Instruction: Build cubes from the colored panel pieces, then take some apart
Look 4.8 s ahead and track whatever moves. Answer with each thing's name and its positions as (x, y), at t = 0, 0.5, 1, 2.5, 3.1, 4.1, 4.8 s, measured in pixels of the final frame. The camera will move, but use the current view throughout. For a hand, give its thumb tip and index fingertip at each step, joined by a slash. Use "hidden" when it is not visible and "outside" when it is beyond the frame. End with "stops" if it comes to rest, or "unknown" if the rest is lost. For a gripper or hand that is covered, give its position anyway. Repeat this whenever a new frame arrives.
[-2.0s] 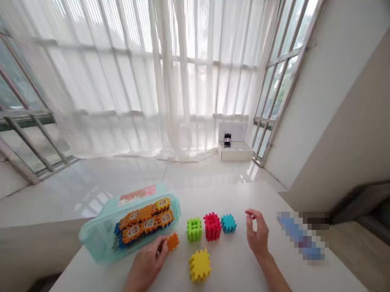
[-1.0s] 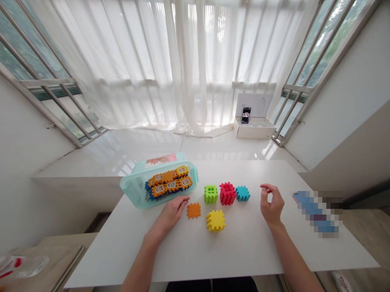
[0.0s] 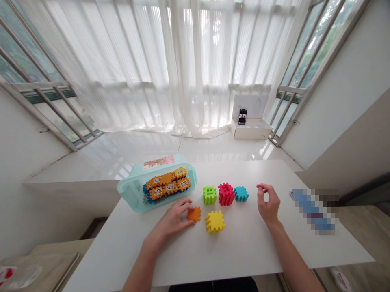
plain orange panel: (168, 178) (169, 177) (168, 178) (186, 218) stops
smartphone: (312, 211) (312, 211) (312, 211) (304, 208) (286, 216) (303, 208) outside
left hand: (194, 222)/(195, 213) (168, 184)/(170, 180) (173, 181)/(168, 181) (294, 252)/(287, 233) (285, 214)/(282, 208) (313, 202)/(294, 204) (326, 284)/(327, 273)
right hand: (261, 188)/(257, 187) (262, 188)/(258, 186) (262, 189)/(258, 187) (306, 220)/(318, 213) (286, 228)/(300, 220) (338, 226)/(318, 207) outside

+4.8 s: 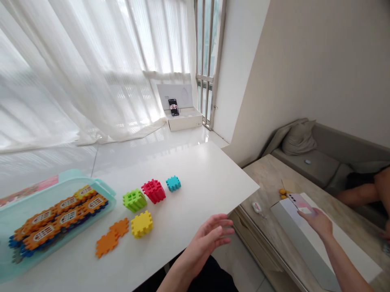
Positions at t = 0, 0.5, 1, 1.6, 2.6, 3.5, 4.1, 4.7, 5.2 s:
plain orange panel: (107, 243) (107, 243) (106, 247) (115, 233) stops
orange panel with white window: (94, 204) (94, 204) (94, 204) (94, 204) (94, 204) (94, 205) (101, 239) (121, 233) (74, 242)
left hand: (221, 226)/(226, 216) outside/(102, 280) (106, 257)/(109, 237) (114, 241)/(114, 233) (116, 239)/(117, 229) (91, 214)/(89, 208) (90, 256)/(91, 235) (120, 251)/(114, 230) (80, 252)/(80, 229)

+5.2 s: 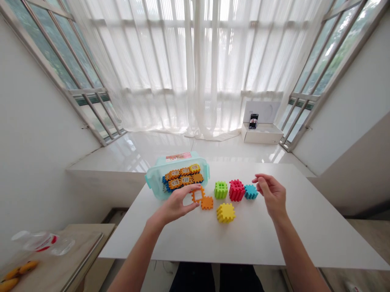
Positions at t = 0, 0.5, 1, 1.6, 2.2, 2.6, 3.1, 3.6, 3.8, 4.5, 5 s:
orange panel with white window: (197, 195) (206, 200) stops
orange panel with white window: (187, 180) (187, 180) (187, 180) (187, 180) (187, 180) (187, 180) (187, 180) (187, 180) (187, 180) (186, 178) (201, 186)
left hand: (198, 203)/(201, 189) (205, 207)/(210, 201) (205, 208)/(210, 202) (204, 209)/(209, 202) (201, 209)/(208, 199) (202, 209)/(208, 199) (205, 210)/(208, 199) (205, 208)/(206, 195) (193, 186)/(194, 184) (182, 182)/(185, 176) (198, 192)/(198, 183)
right hand: (259, 179)/(255, 176) (269, 173)/(266, 173) (265, 176)/(263, 175) (263, 177)/(260, 176) (258, 178)/(255, 177) stops

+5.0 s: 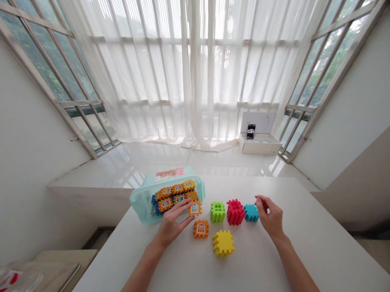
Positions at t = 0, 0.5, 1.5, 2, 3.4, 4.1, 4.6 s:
orange panel with white window: (195, 208) (200, 223) (201, 228) stops
plain orange panel: (192, 196) (192, 196) (192, 196) (192, 196) (204, 213) (205, 215) (203, 217)
left hand: (192, 216)/(193, 204) (196, 233)/(202, 217) (199, 238)/(204, 218) (188, 206)/(190, 199) (196, 219)/(198, 214) (198, 222)/(198, 213) (202, 228)/(201, 212)
right hand: (258, 200)/(255, 198) (258, 201)/(255, 199) (258, 201)/(255, 199) (258, 200)/(254, 199) (213, 223)/(209, 211) (211, 229)/(212, 216) (213, 225)/(208, 222)

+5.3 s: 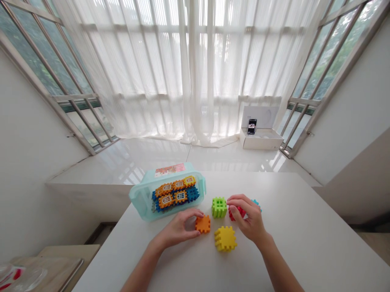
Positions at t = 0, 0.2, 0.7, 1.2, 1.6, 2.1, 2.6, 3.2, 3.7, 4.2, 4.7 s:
orange panel with white window: (180, 195) (180, 195) (180, 195) (180, 195) (180, 195) (187, 196) (204, 214) (204, 221) (197, 212) (199, 219) (202, 222)
left hand: (200, 234)/(204, 219) (200, 235)/(205, 220) (201, 234)/(205, 220) (197, 225)/(199, 213) (183, 203)/(185, 198) (183, 204)/(185, 198) (195, 221)/(200, 216) (204, 232)/(202, 223) (196, 220)/(197, 213) (200, 229)/(201, 221) (201, 233)/(205, 224)
right hand: (233, 207)/(227, 207) (233, 207)/(227, 207) (234, 207)/(229, 208) (236, 205)/(230, 208) (234, 207)/(229, 210) (225, 210)/(222, 213) (212, 226)/(210, 211) (208, 229)/(206, 219) (235, 212)/(229, 211) (262, 226)/(256, 227) (255, 227)/(250, 229)

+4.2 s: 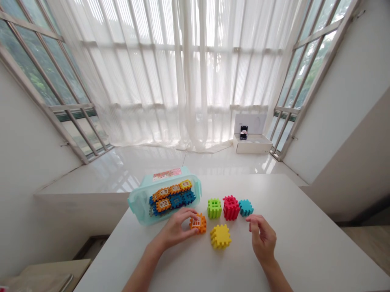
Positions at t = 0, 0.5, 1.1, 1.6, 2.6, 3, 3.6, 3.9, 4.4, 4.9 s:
left hand: (197, 231)/(198, 223) (198, 235)/(201, 226) (198, 233)/(204, 223) (197, 234)/(202, 220) (197, 234)/(201, 222) (196, 235)/(201, 219) (197, 235)/(202, 218) (195, 238)/(201, 216) (198, 237)/(200, 223) (185, 209)/(186, 206)
right hand: (254, 223)/(249, 224) (248, 224)/(243, 226) (247, 224)/(244, 227) (247, 224)/(243, 228) (246, 224)/(243, 227) (246, 224)/(243, 228) (245, 225)/(242, 228) (245, 224)/(242, 227) (245, 224)/(242, 228) (241, 200)/(237, 203)

